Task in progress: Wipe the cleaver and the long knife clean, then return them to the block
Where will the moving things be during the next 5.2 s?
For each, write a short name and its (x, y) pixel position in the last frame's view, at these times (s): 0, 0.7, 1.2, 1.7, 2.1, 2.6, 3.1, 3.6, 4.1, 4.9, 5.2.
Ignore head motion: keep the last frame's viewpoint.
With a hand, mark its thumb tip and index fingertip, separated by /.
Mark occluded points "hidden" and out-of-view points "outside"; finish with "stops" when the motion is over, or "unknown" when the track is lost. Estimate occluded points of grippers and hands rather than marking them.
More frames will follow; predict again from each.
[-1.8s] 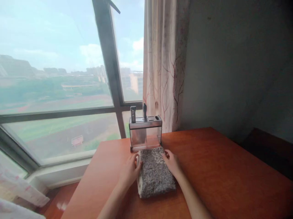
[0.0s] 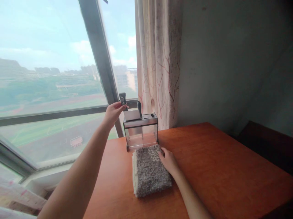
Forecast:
steel cleaver with black handle: (131, 117) (131, 117) (140, 157) (138, 160) (139, 160) (139, 161) (142, 174) (144, 178) (143, 177) (138, 169) (144, 178)
fluffy grey folded towel: (152, 171) (152, 171) (152, 171) (152, 171) (152, 171) (152, 171) (162, 170) (158, 177) (156, 180) stops
left hand: (128, 106)/(128, 106) (122, 99)/(123, 101) (125, 143)/(126, 143) (123, 158)/(121, 158) (124, 155)/(123, 156) (123, 155)/(121, 157) (127, 155)/(126, 158) (131, 157)/(131, 157) (131, 156)/(130, 157) (127, 154)/(127, 154) (134, 156)/(134, 156)
right hand: (160, 152)/(159, 149) (160, 152)/(159, 150) (160, 151)/(160, 149) (162, 151)/(161, 149) (160, 152)/(160, 149) (159, 154)/(158, 149) (162, 150)/(159, 149) (156, 158)/(152, 153) (149, 170)/(145, 160) (150, 174)/(145, 166) (149, 171)/(145, 164)

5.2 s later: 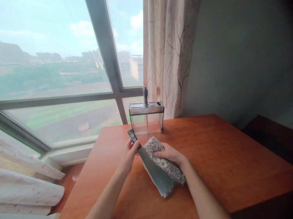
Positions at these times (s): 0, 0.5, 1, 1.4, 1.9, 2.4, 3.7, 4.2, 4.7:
steel cleaver with black handle: (149, 161) (142, 154) (136, 137) (138, 138) (143, 140) stops
fluffy grey folded towel: (164, 164) (163, 163) (162, 146) (162, 150) (166, 146) (168, 148) stops
left hand: (140, 141)/(140, 142) (129, 138)/(129, 139) (120, 137)/(119, 137) (126, 138)/(126, 138) (131, 141)/(135, 149) (129, 139)/(134, 145) (130, 141)/(135, 146) stops
right hand: (155, 156)/(150, 149) (154, 155)/(151, 147) (166, 137)/(162, 135) (163, 142)/(160, 138) (169, 134)/(167, 133) (175, 133)/(164, 132) (173, 132)/(162, 134) (172, 135)/(165, 137) (171, 135)/(163, 137)

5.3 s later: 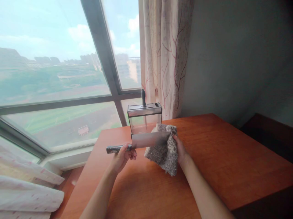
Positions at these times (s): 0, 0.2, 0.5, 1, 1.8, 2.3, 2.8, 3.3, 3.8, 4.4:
steel cleaver with black handle: (142, 141) (143, 139) (143, 138) (143, 141) (147, 135) (146, 134) (144, 133) (152, 136) (154, 137) (149, 134)
fluffy grey folded towel: (165, 150) (165, 150) (166, 149) (166, 150) (165, 146) (163, 148) (164, 141) (161, 144) (167, 141) (161, 143)
left hand: (128, 144)/(133, 149) (128, 143)/(133, 148) (129, 143)/(135, 146) (129, 144)/(134, 147) (135, 143)/(140, 145) (137, 143)/(141, 147) (136, 144)/(140, 143) (144, 149)/(147, 146) (146, 149)/(149, 147) (139, 145)/(143, 143)
right hand: (171, 135)/(164, 137) (171, 137)/(165, 137) (172, 136)/(165, 135) (172, 135)/(165, 136) (178, 132)/(166, 129) (172, 136)/(162, 134) (175, 132)/(165, 129) (165, 139)/(162, 135) (173, 134)/(167, 130) (160, 150)/(161, 141)

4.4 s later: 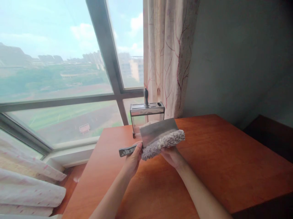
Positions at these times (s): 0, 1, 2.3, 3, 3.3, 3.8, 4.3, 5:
steel cleaver with black handle: (151, 133) (154, 135) (156, 133) (159, 131) (159, 131) (160, 132) (156, 132) (144, 130)
fluffy grey folded towel: (163, 142) (169, 139) (165, 140) (162, 141) (172, 136) (163, 141) (175, 135) (169, 144)
left hand: (141, 144)/(145, 142) (148, 146)/(150, 148) (150, 147)/(148, 148) (149, 148)/(148, 144) (144, 145)/(146, 139) (151, 148)/(149, 144) (139, 143)/(141, 139) (124, 127)/(127, 134)
right hand: (162, 149)/(163, 141) (171, 137)/(170, 134) (164, 140)/(164, 137) (162, 142)/(160, 139) (173, 135)/(172, 133) (164, 140)/(162, 138) (175, 134)/(175, 131) (170, 141)/(168, 137)

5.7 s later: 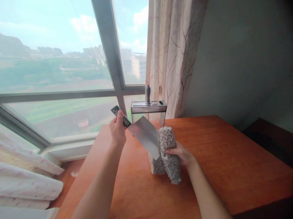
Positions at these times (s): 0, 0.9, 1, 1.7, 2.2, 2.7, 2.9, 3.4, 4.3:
steel cleaver with black handle: (140, 131) (154, 156) (152, 154) (147, 150) (140, 143) (138, 133) (137, 137) (140, 144) hidden
fluffy grey folded towel: (167, 155) (165, 151) (163, 153) (160, 159) (159, 163) (162, 155) (161, 161) (161, 167) (161, 161)
left hand: (120, 112)/(126, 122) (155, 124)/(151, 134) (152, 122)/(148, 132) (144, 119)/(144, 129) (129, 115)/(133, 124) (117, 114)/(124, 121) (121, 113)/(126, 121) (129, 114)/(132, 123) unknown
right hand: (165, 151)/(163, 145) (162, 145)/(160, 140) (160, 147)/(158, 142) (156, 156)/(154, 148) (155, 161)/(151, 153) (160, 152)/(159, 146) (161, 161)/(156, 153) (159, 167)/(153, 156) (157, 161)/(152, 151)

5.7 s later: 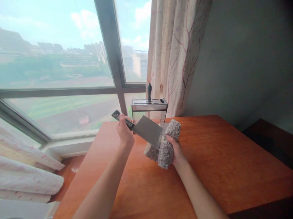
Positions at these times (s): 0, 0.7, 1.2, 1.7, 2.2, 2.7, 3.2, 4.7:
steel cleaver with black handle: (142, 128) (141, 134) (144, 133) (150, 131) (148, 133) (149, 128) (155, 130) (159, 128)
fluffy grey folded towel: (165, 145) (166, 145) (171, 140) (174, 144) (170, 143) (166, 142) (179, 136) (179, 135)
left hand: (122, 115)/(130, 122) (123, 127)/(131, 134) (128, 129)/(135, 135) (129, 129)/(135, 135) (128, 129)/(133, 136) (132, 131)/(137, 134) (138, 133)/(143, 134) (143, 137)/(149, 136)
right hand: (167, 136)/(164, 134) (168, 138)/(163, 134) (177, 131)/(169, 129) (182, 133)/(169, 132) unknown

